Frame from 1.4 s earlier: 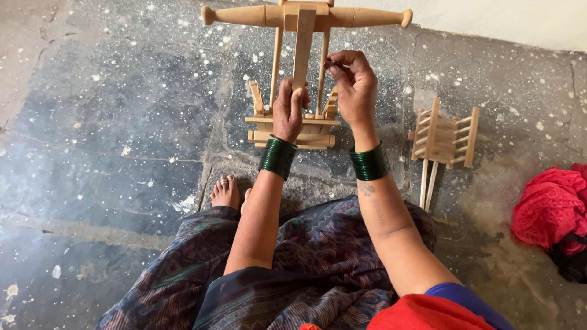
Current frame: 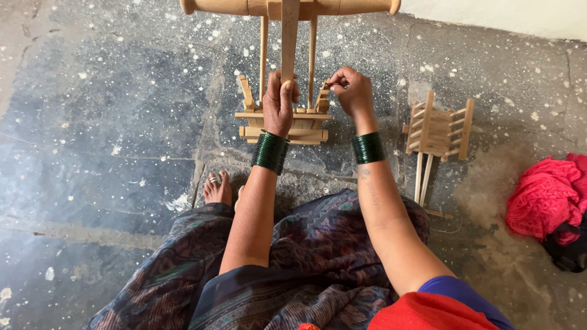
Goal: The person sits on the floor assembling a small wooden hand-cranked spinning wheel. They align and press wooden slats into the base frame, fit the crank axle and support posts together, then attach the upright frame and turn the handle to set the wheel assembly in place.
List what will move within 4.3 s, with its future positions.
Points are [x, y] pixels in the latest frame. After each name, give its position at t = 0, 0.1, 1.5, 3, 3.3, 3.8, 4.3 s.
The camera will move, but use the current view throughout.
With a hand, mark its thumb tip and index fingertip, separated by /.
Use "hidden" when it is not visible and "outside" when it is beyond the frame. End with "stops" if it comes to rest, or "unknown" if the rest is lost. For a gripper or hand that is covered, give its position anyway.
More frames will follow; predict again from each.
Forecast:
right hand: [335, 84]/[331, 85] [333, 87]/[331, 88] [318, 101]/[318, 102] [324, 101]/[324, 99] [324, 99]/[324, 98] [300, 105]/[296, 106] [298, 115]/[304, 119]

